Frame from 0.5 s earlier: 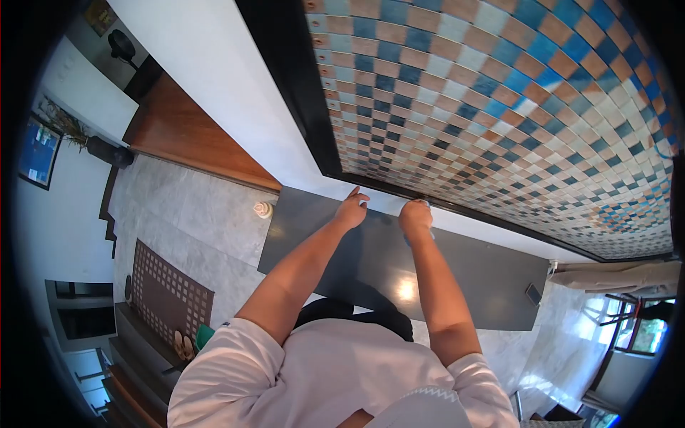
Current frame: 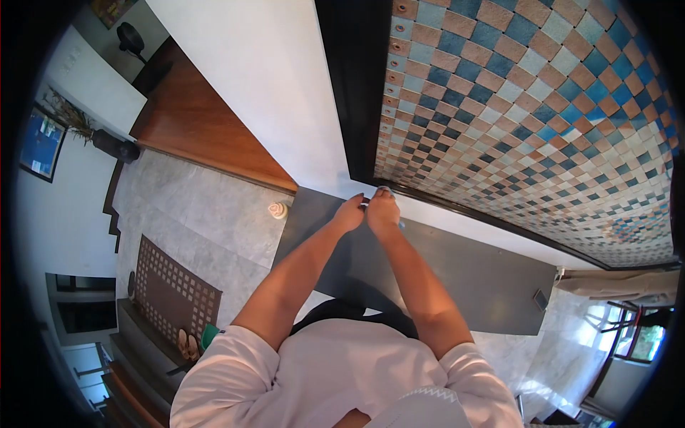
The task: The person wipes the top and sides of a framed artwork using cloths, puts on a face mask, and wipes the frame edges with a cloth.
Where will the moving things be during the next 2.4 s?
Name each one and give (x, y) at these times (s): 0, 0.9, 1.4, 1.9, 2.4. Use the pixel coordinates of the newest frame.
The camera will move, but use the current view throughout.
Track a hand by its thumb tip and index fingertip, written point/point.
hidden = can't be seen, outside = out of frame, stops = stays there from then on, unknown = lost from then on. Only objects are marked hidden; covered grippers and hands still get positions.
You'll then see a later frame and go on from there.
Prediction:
blue cleaning cloth: (394, 212) (405, 268) (418, 259) (357, 250) (345, 225)
left hand: (363, 207)/(366, 199) (396, 243)/(406, 233) (395, 245)/(392, 237) (359, 210)/(361, 216) (351, 197)/(352, 198)
right hand: (372, 203)/(382, 192) (420, 253)/(412, 241) (433, 248)/(434, 238) (356, 228)/(366, 220) (349, 204)/(359, 203)

